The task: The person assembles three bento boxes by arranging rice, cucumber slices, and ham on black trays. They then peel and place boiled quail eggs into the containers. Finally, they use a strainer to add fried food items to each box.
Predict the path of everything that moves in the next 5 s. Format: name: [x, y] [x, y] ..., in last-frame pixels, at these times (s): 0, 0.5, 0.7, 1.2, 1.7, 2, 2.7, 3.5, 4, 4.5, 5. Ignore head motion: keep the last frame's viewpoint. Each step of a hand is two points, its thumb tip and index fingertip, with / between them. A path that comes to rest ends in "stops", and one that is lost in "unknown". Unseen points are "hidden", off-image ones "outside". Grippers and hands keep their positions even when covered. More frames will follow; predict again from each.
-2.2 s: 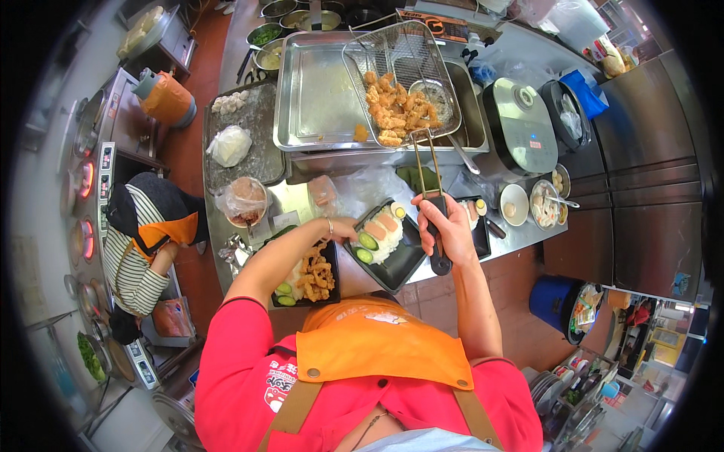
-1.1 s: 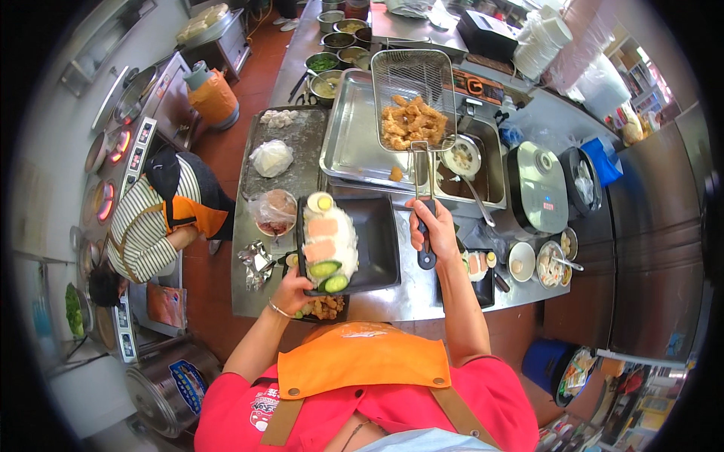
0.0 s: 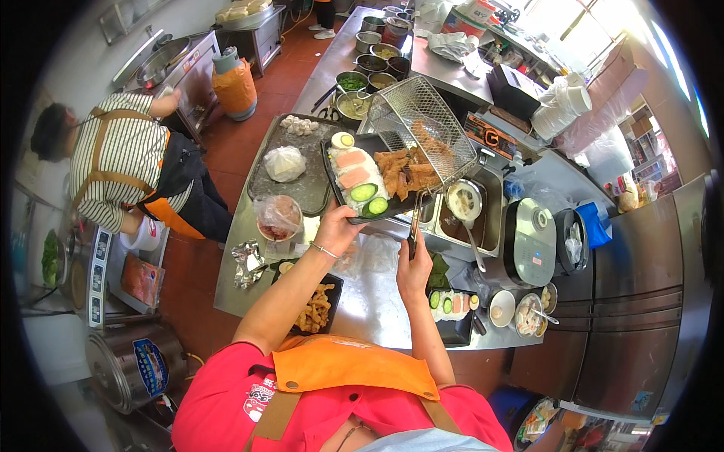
wire fryer basket: [421, 136] [422, 134] [429, 133] [428, 137] [458, 164] [491, 204] [551, 288] [525, 348] [525, 349] [518, 349] [519, 333]
black bento tray with rice: [373, 176] [371, 181] [369, 185] [363, 195] [353, 259] [372, 306] [371, 299] [387, 310] stops
black bento tray with rice: [451, 316] [451, 316] [451, 316] [451, 316] [451, 316] [451, 316] [451, 316] [461, 320] [471, 332] [479, 340] [504, 358]
left hand: [353, 212]/[352, 184] [348, 217]/[349, 188] [343, 220]/[347, 195] [335, 234]/[343, 207] [305, 287]/[324, 265] [334, 325]/[348, 306] [337, 321]/[337, 302] [428, 285]/[427, 284] [422, 313]/[428, 309] [419, 324]/[434, 319] [430, 346]/[448, 326]
right hand: [404, 244]/[414, 228] [400, 241]/[410, 225] [400, 240]/[408, 223] [407, 235]/[410, 219] [448, 259]/[443, 243] [474, 302]/[471, 286] [503, 367]/[502, 351] [462, 403]/[466, 392] [467, 402]/[468, 391] [461, 401]/[463, 390] [452, 394]/[466, 384]

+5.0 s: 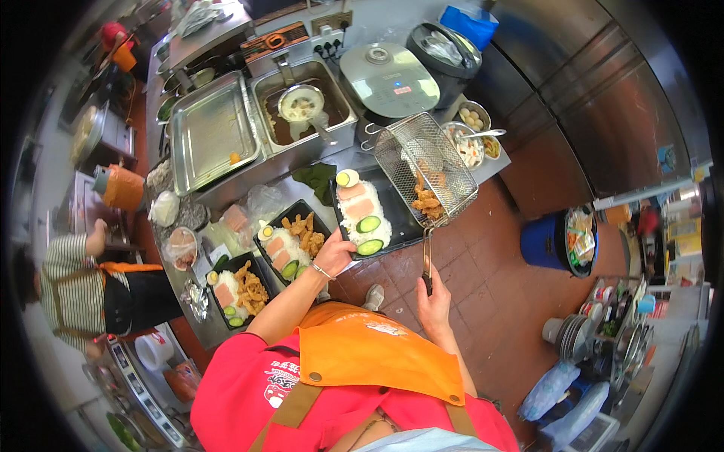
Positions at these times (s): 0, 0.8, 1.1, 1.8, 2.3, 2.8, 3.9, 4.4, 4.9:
wire fryer basket: [425, 169] [313, 148] [272, 102] [189, 103] [261, 81] [278, 83] stops
black bento tray with rice: [376, 211] [318, 207] [273, 200] [198, 266] [204, 262] [227, 250] [246, 234] [249, 227] [239, 214]
round mesh strainer: [301, 104] [301, 104] [301, 104] [301, 104] [301, 104] [301, 104] [324, 110] [329, 90] [301, 35]
left hand: [356, 249]/[363, 218] [319, 247]/[310, 214] [283, 249]/[273, 218] [216, 319]/[205, 290] [220, 318]/[208, 291] [245, 311]/[231, 285] [249, 294]/[241, 265] [249, 284]/[247, 254] [240, 277]/[238, 247]
right hand: [422, 281]/[429, 260] [382, 249]/[378, 218] [343, 219]/[338, 191] [228, 121]/[221, 126] [309, 71]/[298, 79] [327, 105]/[318, 126] [366, 111]/[367, 110] [373, 54]/[375, 50] [377, 82]/[371, 93]

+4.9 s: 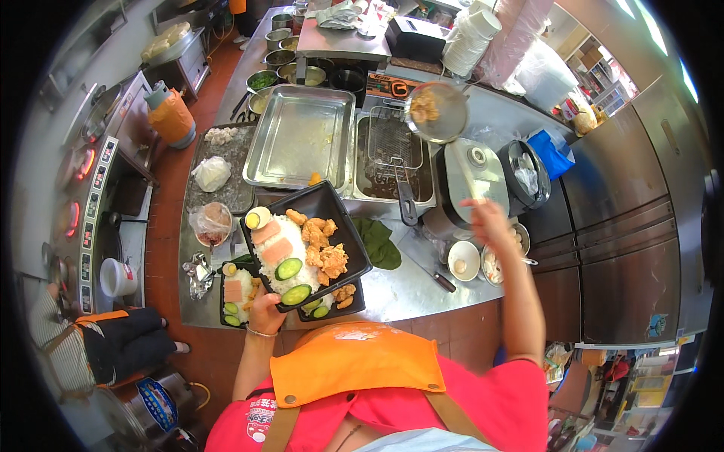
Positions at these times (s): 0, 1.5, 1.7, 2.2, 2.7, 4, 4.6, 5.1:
black bento tray with rice: [305, 245] [337, 163] [348, 158] [329, 172] [297, 243] [395, 291] [396, 276] [396, 277]
round mesh strainer: [437, 112] [389, 108] [380, 111] [409, 110] [395, 136] stops
left hand: [277, 298]/[282, 267] [322, 201]/[319, 177] [330, 193]/[329, 170] [305, 216]/[309, 193] [263, 290]/[268, 256] [368, 299]/[360, 282] [300, 331]/[300, 330] [331, 355]/[332, 354]
right hand: [477, 198]/[467, 203] [426, 211]/[422, 215] [423, 216]/[420, 220] [439, 190]/[430, 196] [464, 188]/[459, 201] [424, 306]/[418, 302] [408, 319]/[406, 321] [415, 307]/[417, 302]

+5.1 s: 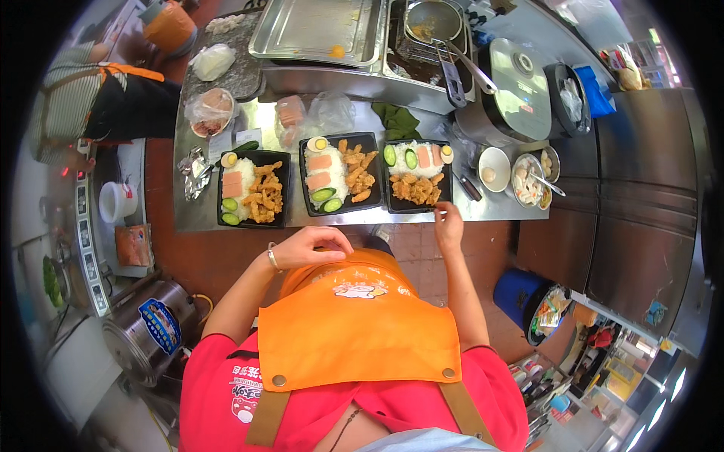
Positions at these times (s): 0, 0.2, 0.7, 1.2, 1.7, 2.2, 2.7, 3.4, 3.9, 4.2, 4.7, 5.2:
round mesh strainer: [433, 20] [433, 20] [433, 20] [433, 20] [433, 20] [435, 20] outside outside outside outside outside [397, 107]
left hand: [341, 257]/[344, 256] [341, 254]/[342, 248] [398, 260]/[403, 237] [374, 246]/[374, 237] [335, 247]/[334, 242] [316, 244]/[314, 234] [308, 236]/[304, 232] [277, 247]/[275, 244] [272, 238]/[271, 230] [272, 235]/[272, 225] [277, 224]/[279, 215] [345, 239]/[355, 237]
right hand: [436, 211]/[439, 206] [450, 190]/[451, 185] [376, 293]/[345, 264] [349, 295]/[332, 284] [500, 84]/[482, 85] [471, 62]/[467, 64] [424, 20]/outside [395, 21]/[397, 6] [381, 39]/[365, 38] [345, 49]/[341, 53] [342, 75]/[348, 72] [391, 234]/[387, 231]

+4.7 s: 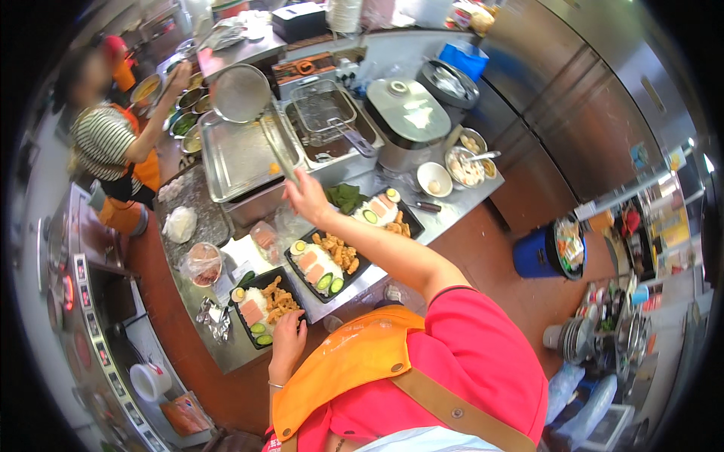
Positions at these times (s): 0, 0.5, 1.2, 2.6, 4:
round mesh strainer: [241, 93] [340, 180] [262, 130] [255, 129] [255, 129]
metal spoon: [483, 156] [483, 156] [483, 156] [488, 184] [418, 230]
left hand: [304, 323]/[302, 315] [363, 302]/[369, 296] [318, 275]/[322, 262] [369, 273]/[362, 275] [385, 265]/[387, 266]
right hand: [286, 184]/[289, 179] [391, 271]/[387, 272] [287, 181]/[285, 186] [494, 197]/[488, 189] [422, 258]/[422, 243]

